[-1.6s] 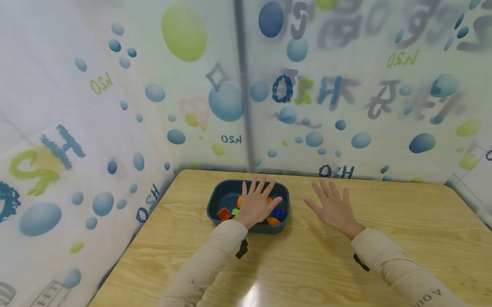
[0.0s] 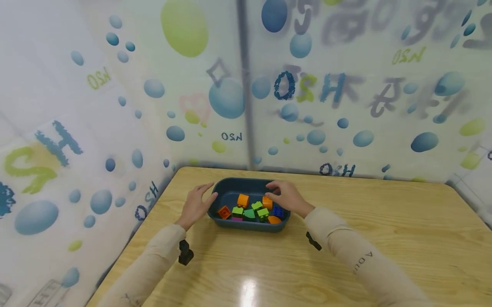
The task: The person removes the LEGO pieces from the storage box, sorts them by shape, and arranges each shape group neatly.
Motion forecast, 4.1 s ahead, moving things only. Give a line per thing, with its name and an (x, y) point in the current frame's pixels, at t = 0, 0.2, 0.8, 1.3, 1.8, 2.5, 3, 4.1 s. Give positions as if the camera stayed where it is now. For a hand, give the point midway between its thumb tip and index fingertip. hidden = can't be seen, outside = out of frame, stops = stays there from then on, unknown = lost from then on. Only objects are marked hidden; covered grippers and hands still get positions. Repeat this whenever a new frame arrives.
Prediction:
orange curved LEGO brick: (268, 202) (268, 202) (268, 202) (266, 202) (265, 200) (265, 198) (265, 195) (251, 201)
right hand: (262, 191) (260, 191) (261, 194) (260, 196) (259, 198) (261, 199) (260, 196) (246, 202)

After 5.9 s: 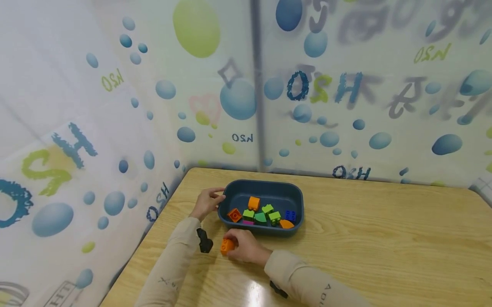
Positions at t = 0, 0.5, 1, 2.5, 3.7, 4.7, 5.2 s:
right hand: (221, 248) (224, 247) (223, 246) (240, 228) (252, 214) stops

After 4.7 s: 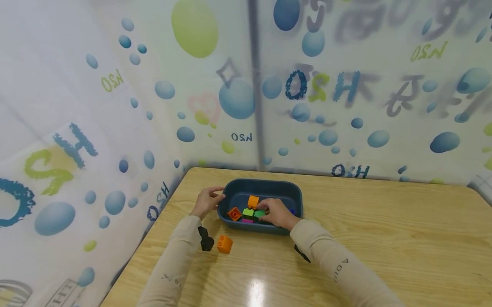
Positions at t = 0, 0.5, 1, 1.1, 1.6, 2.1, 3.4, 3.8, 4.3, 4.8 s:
green curved LEGO brick: (259, 214) (260, 214) (260, 214) (260, 213) (260, 212) (261, 208) (246, 256) (244, 257) (246, 254) (247, 252)
right hand: (253, 214) (254, 216) (255, 214) (255, 214) (257, 210) (257, 207) (243, 253) (241, 254) (243, 250) (244, 247)

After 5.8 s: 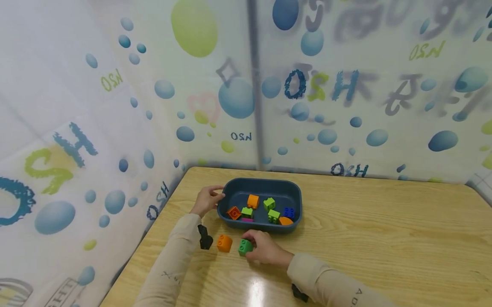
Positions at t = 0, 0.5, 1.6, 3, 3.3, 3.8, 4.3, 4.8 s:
right hand: (240, 248) (240, 248) (239, 248) (254, 221) (250, 212) (249, 197) (249, 194) (244, 197)

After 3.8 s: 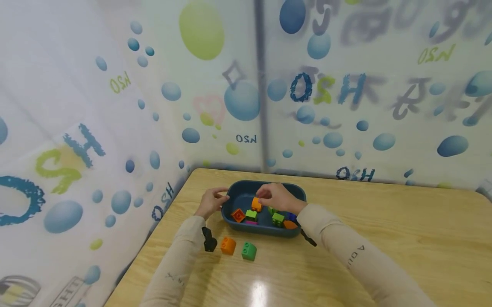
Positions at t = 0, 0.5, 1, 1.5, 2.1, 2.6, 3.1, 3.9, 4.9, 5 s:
orange curved LEGO brick: (257, 204) (257, 204) (257, 204) (257, 204) (258, 205) (259, 206) (261, 207) (263, 198) (266, 231) (267, 236)
right hand: (253, 199) (253, 196) (248, 199) (249, 202) (253, 204) (253, 207) (254, 209) (256, 196) (261, 229) (262, 235)

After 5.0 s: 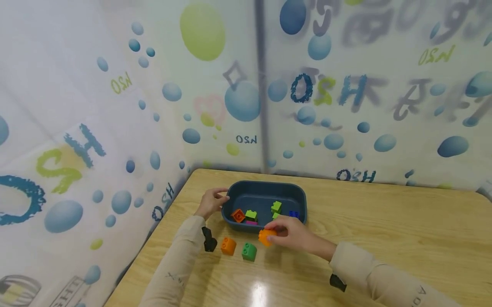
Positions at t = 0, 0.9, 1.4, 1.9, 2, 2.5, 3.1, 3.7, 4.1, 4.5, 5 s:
orange curved LEGO brick: (267, 237) (273, 257) stops
right hand: (262, 235) (267, 257) (270, 259) (271, 260) (270, 260) (270, 259) (270, 259) (271, 258) (278, 248) (281, 234) (282, 219)

